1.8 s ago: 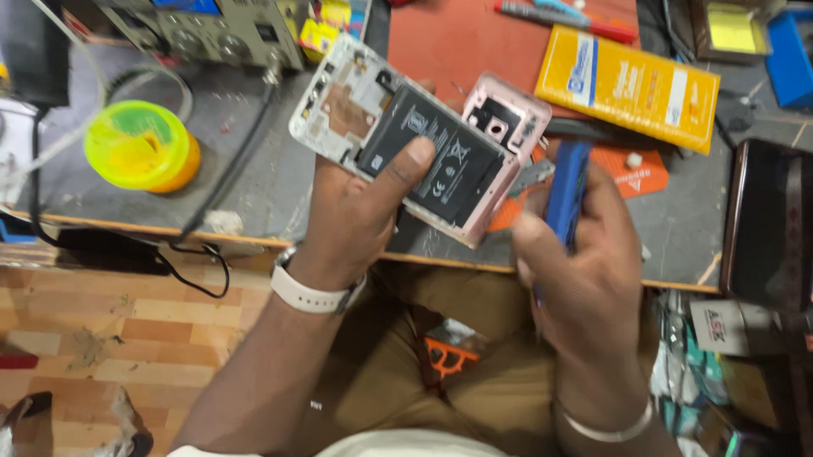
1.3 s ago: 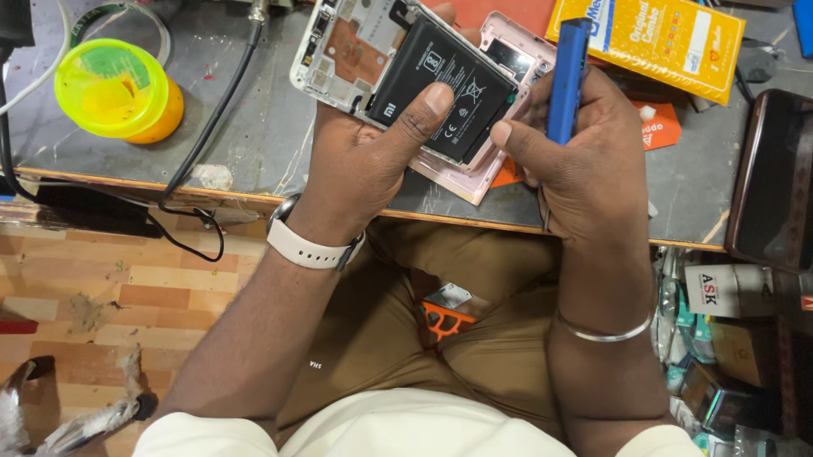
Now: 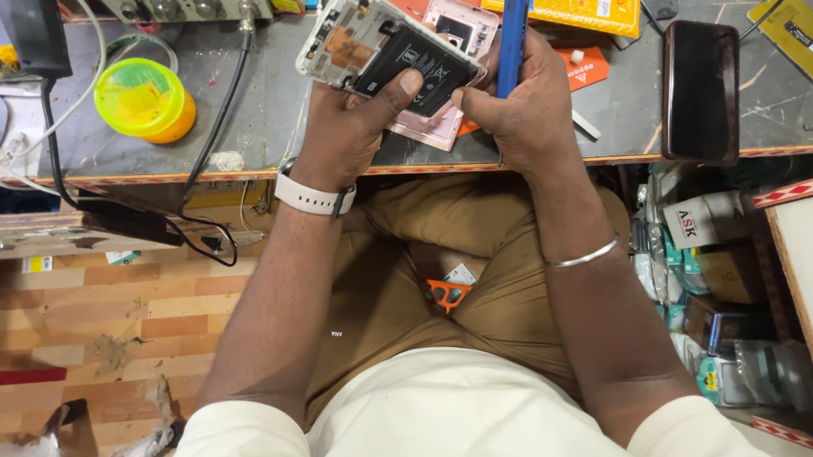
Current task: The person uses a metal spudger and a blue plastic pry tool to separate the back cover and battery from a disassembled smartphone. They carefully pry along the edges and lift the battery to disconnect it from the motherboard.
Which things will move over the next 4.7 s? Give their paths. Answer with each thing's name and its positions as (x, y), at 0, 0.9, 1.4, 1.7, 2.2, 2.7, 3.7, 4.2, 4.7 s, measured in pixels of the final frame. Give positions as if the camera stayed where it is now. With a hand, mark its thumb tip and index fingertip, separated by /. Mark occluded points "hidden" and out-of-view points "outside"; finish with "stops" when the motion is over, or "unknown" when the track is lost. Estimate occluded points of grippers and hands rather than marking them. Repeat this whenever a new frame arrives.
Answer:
opened smartphone body with black battery: (387, 53) (343, 40) (351, 72) (340, 81) (332, 76) (324, 64) (330, 74) (355, 80) (353, 90)
blue pen-shaped electric screwdriver: (511, 57) (549, 61) (567, 64) (558, 54) (571, 78) (521, 75) (445, 72) (570, 56) (519, 124)
pink phone back cover: (451, 51) (451, 51) (451, 51) (451, 51) (451, 51) (451, 51) (426, 4) stops
small pink phone end cap: (478, 79) (431, 133) stops
left hand: (415, 82)/(403, 39) (342, 32)/(340, 9) (325, 35)/(352, 15) (314, 47)/(338, 15) (314, 42)/(338, 18) (309, 29)/(335, 10) (310, 44)/(320, 20) (357, 60)/(353, 27) (360, 69)/(354, 41)
right hand: (459, 96)/(487, 68) (533, 32)/(524, 44) (582, 19)/(564, 42) (562, 55)/(570, 26) (602, 61)/(575, 74) outside/(588, 443) (431, 91)/(451, 56) (576, 62)/(595, 43) (513, 135)/(563, 90)

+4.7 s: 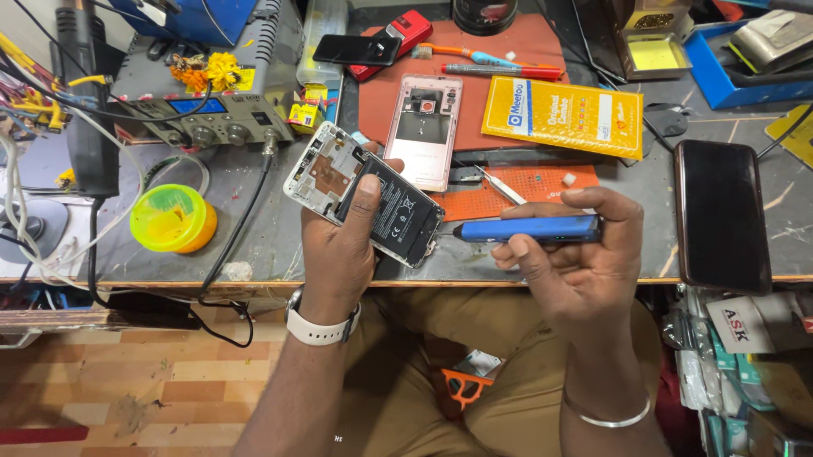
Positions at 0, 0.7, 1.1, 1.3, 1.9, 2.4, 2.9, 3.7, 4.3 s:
opened smartphone body with black battery: (365, 194) (373, 186) (384, 182) (379, 184) (376, 187) (382, 183) (385, 176) (382, 175) (397, 195)
blue pen-shaped electric screwdriver: (527, 230) (515, 231) (535, 223) (532, 225) (530, 234) (530, 231) (523, 236) (521, 243) (556, 220)
left hand: (370, 179)/(369, 150) (382, 170)/(391, 161) (392, 165)/(408, 167) (389, 167)/(406, 167) (386, 173)/(400, 168) (400, 183)/(407, 175) (408, 183)/(415, 190) (410, 188)/(415, 190) (418, 210)/(429, 197)
right hand: (522, 239)/(570, 200) (505, 243)/(555, 204) (526, 229)/(575, 199) (524, 235)/(573, 204) (519, 244)/(572, 210) (521, 240)/(582, 188) (515, 246)/(564, 214) (513, 250)/(560, 227) (543, 228)/(612, 204)

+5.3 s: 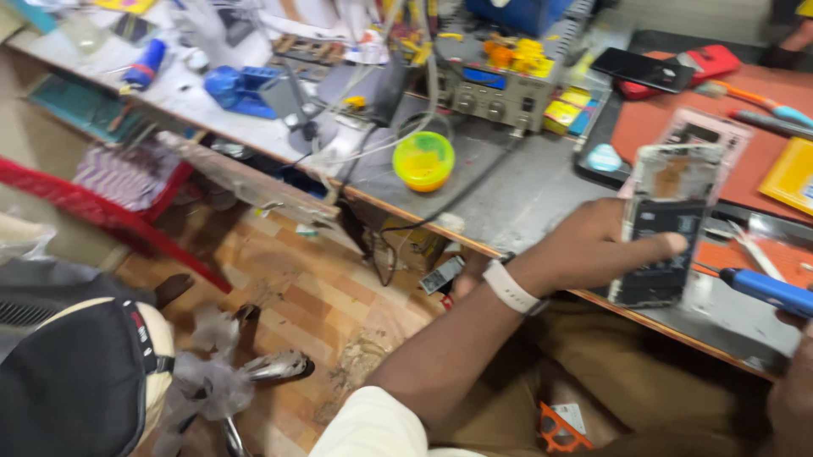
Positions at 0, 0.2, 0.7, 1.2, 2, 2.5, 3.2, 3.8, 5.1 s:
opened smartphone body with black battery: (667, 226) (625, 222) (583, 200) (573, 192) (560, 189) (563, 190) (568, 184) stops
blue pen-shaped electric screwdriver: outside outside (735, 330) (722, 327) (733, 318) (730, 316) (697, 307) stops
left hand: (677, 246)/(663, 247) (648, 240)/(629, 253) (606, 208)/(615, 211) (591, 196)/(611, 191) (568, 184)/(595, 177) (571, 186)/(599, 185) (578, 179)/(602, 183) (580, 177)/(600, 176) (574, 177)/(597, 176)

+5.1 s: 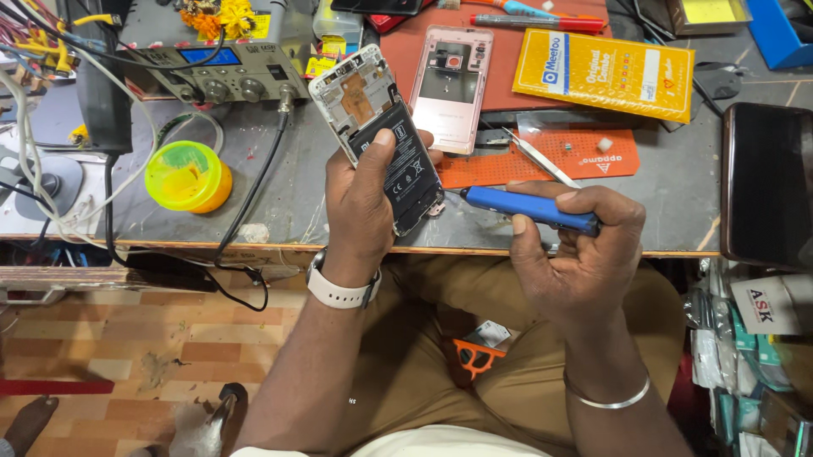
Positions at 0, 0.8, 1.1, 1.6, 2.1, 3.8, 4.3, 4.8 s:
opened smartphone body with black battery: (377, 140) (375, 143) (375, 146) (445, 132) (429, 71) (471, 97) (456, 98) (458, 98)
blue pen-shaped electric screwdriver: (530, 209) (550, 207) (599, 189) (527, 142) hidden (539, 131) (524, 126) (530, 131)
left hand: (382, 134)/(408, 123) (371, 135)/(401, 116) (370, 137)/(403, 114) (454, 134)/(464, 101) (470, 86)/(462, 53) unknown
right hand: (519, 220)/(571, 199) (542, 213)/(610, 186) (578, 201)/(609, 153) (496, 161)/(515, 130) (447, 63)/(465, 43) (505, 143)/(511, 139) (491, 137)/(499, 140) (496, 141)/(504, 142)

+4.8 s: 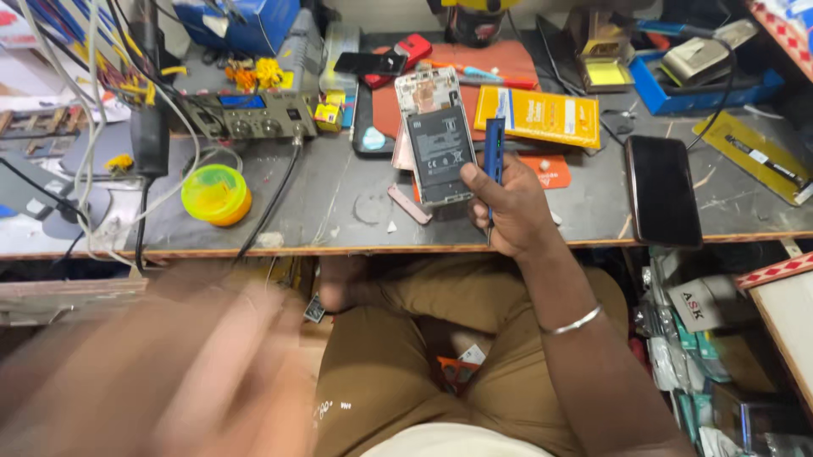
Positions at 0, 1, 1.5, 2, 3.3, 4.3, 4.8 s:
opened smartphone body with black battery: (434, 136) (366, 158) (355, 155) (355, 157) (357, 154) (355, 155) (364, 156)
blue pen-shaped electric screwdriver: (493, 160) (535, 169) (480, 193) (480, 201) (476, 199) (482, 193) (485, 220)
left hand: (314, 260)/(218, 200) (334, 161)/(382, 125) (316, 167)/(372, 123) (318, 168)/(373, 122) (320, 166)/(377, 120) (322, 172)/(377, 124) (344, 168)/(397, 135)
right hand: (467, 168)/(473, 170) (536, 160)/(521, 164) (477, 201)/(483, 179) (476, 210)/(487, 188) (467, 203)/(504, 183) (476, 201)/(511, 179) (478, 229)/(518, 211)

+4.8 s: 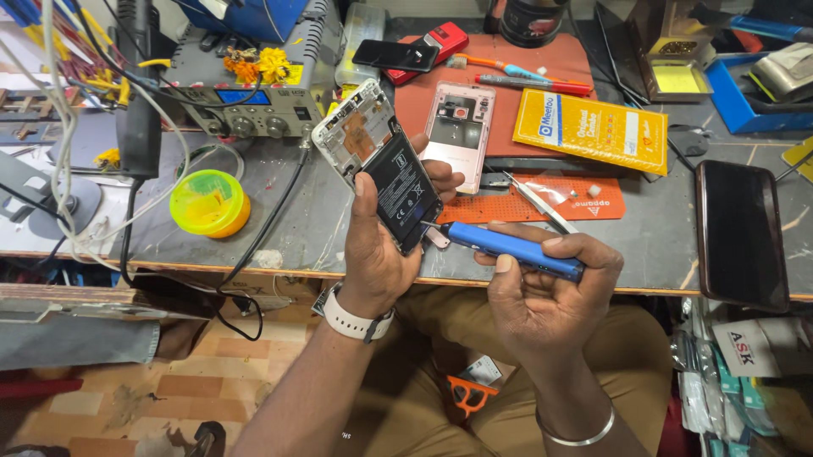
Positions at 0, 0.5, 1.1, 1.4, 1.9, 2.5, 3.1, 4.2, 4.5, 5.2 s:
opened smartphone body with black battery: (379, 165) (379, 168) (405, 177) (406, 176) (398, 173) (391, 168) (379, 166) (376, 170) stops
blue pen-shaped electric screwdriver: (512, 249) (532, 248) (544, 237) (555, 257) (494, 282) (496, 283) (488, 281) (493, 285) (494, 286) (546, 257)
left hand: (355, 180)/(418, 141) (352, 176)/(417, 141) (361, 168)/(444, 157) (361, 166)/(443, 156) (349, 168)/(436, 152) (341, 175)/(426, 143) (324, 178)/(414, 142) (333, 178)/(411, 144) (332, 179)/(411, 145) (326, 178)/(406, 143)
right hand: (503, 257)/(552, 244) (525, 255)/(577, 241) (533, 245)/(589, 228) (545, 264)/(603, 248) (491, 290)/(538, 272) (488, 292)/(537, 281) (478, 291)/(525, 279) (485, 297)/(531, 284) (486, 298)/(532, 285) (549, 265)/(611, 223)

